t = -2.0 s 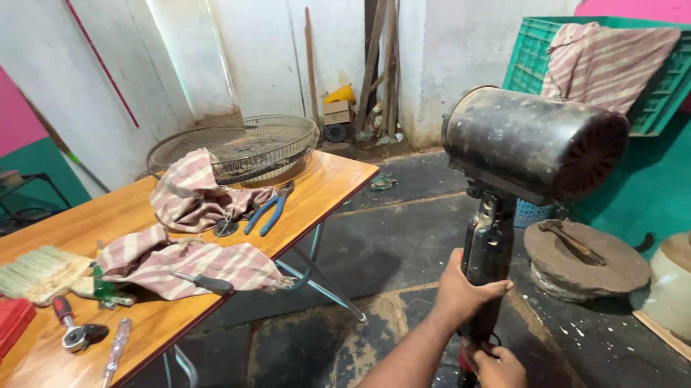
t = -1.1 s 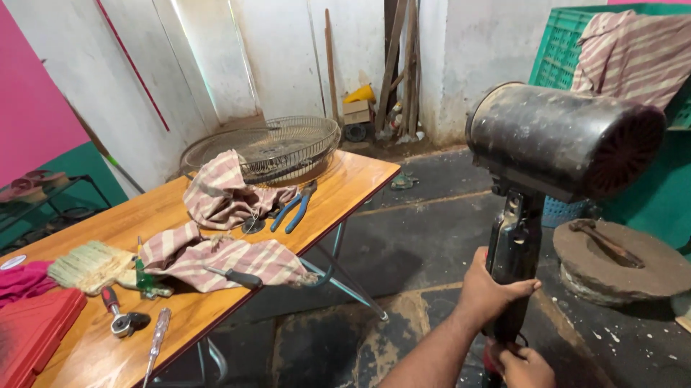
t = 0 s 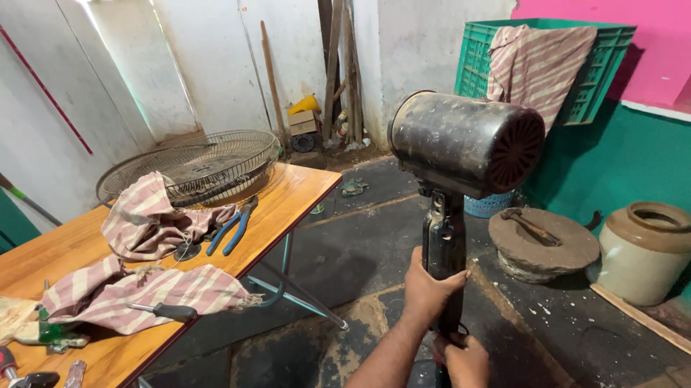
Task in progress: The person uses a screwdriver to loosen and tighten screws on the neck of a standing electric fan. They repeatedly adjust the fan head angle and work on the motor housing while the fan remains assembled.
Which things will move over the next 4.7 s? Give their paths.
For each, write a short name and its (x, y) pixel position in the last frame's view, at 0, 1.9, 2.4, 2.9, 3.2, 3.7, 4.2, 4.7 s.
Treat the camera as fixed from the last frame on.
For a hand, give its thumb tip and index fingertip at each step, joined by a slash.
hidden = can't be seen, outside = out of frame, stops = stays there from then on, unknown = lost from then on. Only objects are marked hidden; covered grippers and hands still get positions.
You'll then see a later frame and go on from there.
black pedestal fan without blades: (447, 200) hidden (431, 211) stops
green and yellow screwdriver: (46, 318) (46, 318) (46, 318) (32, 315) (40, 310) (29, 313) (185, 292) (458, 312)
black knob screw: hidden hidden (288, 368) (76, 350) stops
left hand: (468, 273)/(435, 254) (89, 335)/(85, 318) outside (5, 335)/(4, 318) (12, 335)/(14, 306) outside (133, 358)/(134, 339) (239, 309)/(236, 269)

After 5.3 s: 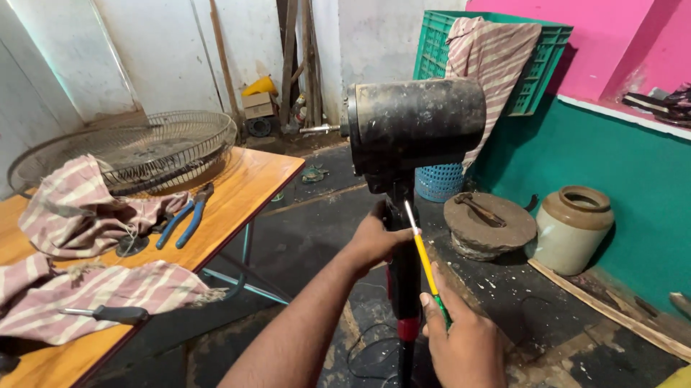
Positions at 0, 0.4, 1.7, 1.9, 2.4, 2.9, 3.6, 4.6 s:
green and yellow screwdriver: (434, 291) (455, 282) (469, 287) (447, 282) (478, 281) (457, 276) (453, 280) (452, 251)
right hand: (422, 297)/(433, 263) (462, 304)/(469, 269) (479, 316)/(485, 282) (449, 298)/(458, 270) (483, 299)/(491, 275) (458, 298)/(467, 275) (452, 299)/(461, 276) (485, 302)/(460, 238)

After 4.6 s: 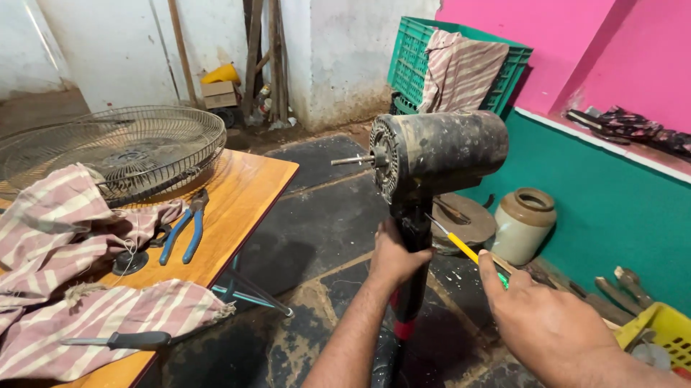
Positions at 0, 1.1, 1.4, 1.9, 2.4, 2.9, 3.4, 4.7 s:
black pedestal fan without blades: (412, 216) (413, 212) (413, 216) (413, 213) (409, 218) (389, 222) stops
green and yellow screwdriver: (484, 265) (489, 267) (477, 263) (477, 263) (452, 314) (174, 322) outside outside
left hand: (431, 252)/(396, 218) (433, 250)/(398, 214) (431, 250)/(394, 217) (431, 251)/(392, 216) (414, 261)/(404, 272) (181, 316)/(183, 320) outside outside
right hand: (517, 309)/(489, 254) (477, 271)/(501, 295) (488, 284)/(500, 287) (482, 257)/(465, 277) (445, 329)/(450, 307) outside/(199, 342) (86, 355)/(95, 331) outside/(53, 359)

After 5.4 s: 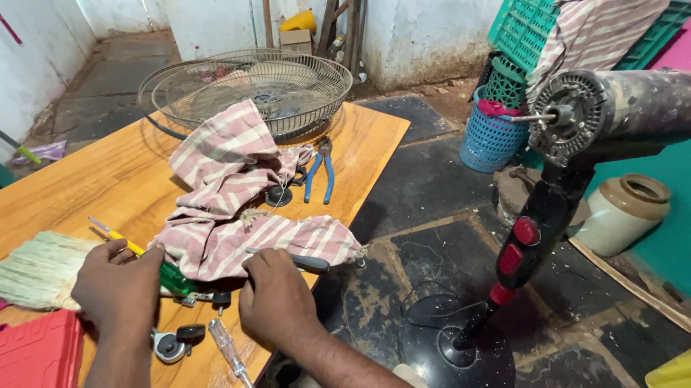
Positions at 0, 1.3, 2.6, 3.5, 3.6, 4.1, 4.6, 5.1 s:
green and yellow screwdriver: (149, 259) (151, 233) (141, 229) stops
black knob screw: (191, 334) (191, 334) (186, 331) (251, 268) (290, 257) (448, 250) stops
left hand: (158, 247)/(123, 249) (152, 242)/(145, 227) (114, 242)/(114, 232) (128, 243)/(134, 236) (137, 240)/(142, 234) (159, 237)/(162, 229) stops
right hand: (249, 286)/(248, 271) (251, 286)/(247, 268) (189, 346)/(193, 315) (247, 274)/(248, 253) (281, 265)/(284, 245) (452, 247)/(449, 237) (452, 250)/(450, 241) (457, 249)/(454, 245)

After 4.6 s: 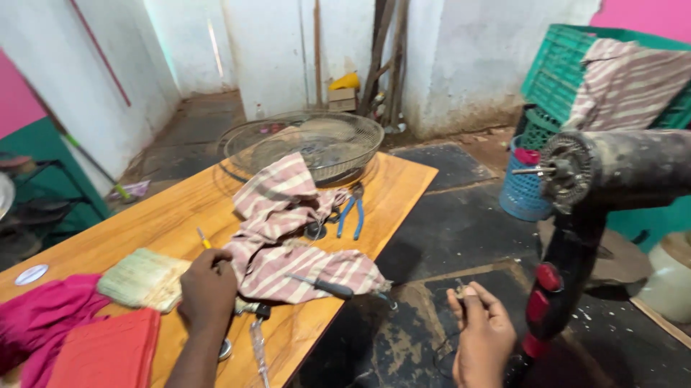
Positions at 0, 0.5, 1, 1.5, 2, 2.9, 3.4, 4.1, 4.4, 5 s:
black pedestal fan without blades: (579, 228) (579, 228) (579, 228) (579, 228) (579, 228) (579, 228) (579, 233) (594, 258) stops
black knob screw: (463, 293) (468, 293) (483, 295) (512, 300) (535, 313) (604, 264) (603, 258) (630, 270) (626, 263) (624, 261)
left hand: (223, 261)/(227, 254) (221, 262)/(225, 257) (223, 264)/(228, 256) (249, 259)/(253, 248) (389, 311)/(398, 300) (575, 257)/(542, 228) (593, 247)/(583, 230) (591, 270)/(594, 242) (607, 267)/(603, 239) (592, 273)/(604, 254)
right hand: (471, 292)/(471, 284) (476, 292)/(474, 288) (494, 294)/(491, 287) (525, 300)/(521, 293) (548, 311)/(543, 308) (600, 267)/(614, 253) (598, 265)/(616, 255) (621, 270)/(645, 255) (620, 269)/(640, 253) (624, 266)/(639, 252)

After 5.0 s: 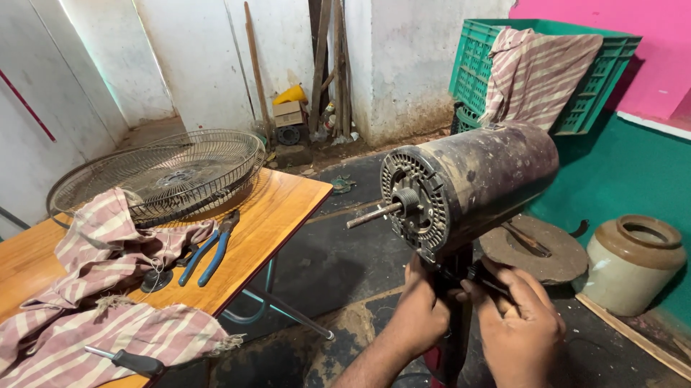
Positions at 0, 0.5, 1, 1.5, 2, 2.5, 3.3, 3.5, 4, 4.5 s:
left hand: (446, 298)/(461, 272) (448, 298)/(468, 280) (451, 299)/(470, 283) (458, 302)/(466, 278) (451, 300)/(465, 271) (449, 301)/(463, 273) (452, 301)/(463, 277) (454, 298)/(461, 270) (450, 297)/(457, 268) (457, 297)/(459, 262)
right hand: (476, 286)/(490, 267) (496, 289)/(501, 275) (493, 287)/(495, 272) (483, 263)/(490, 288) (470, 282)/(489, 270) (481, 274)/(485, 271) (469, 270)/(491, 281) (464, 275)/(487, 274) (463, 272)/(490, 275) (458, 272)/(485, 277)

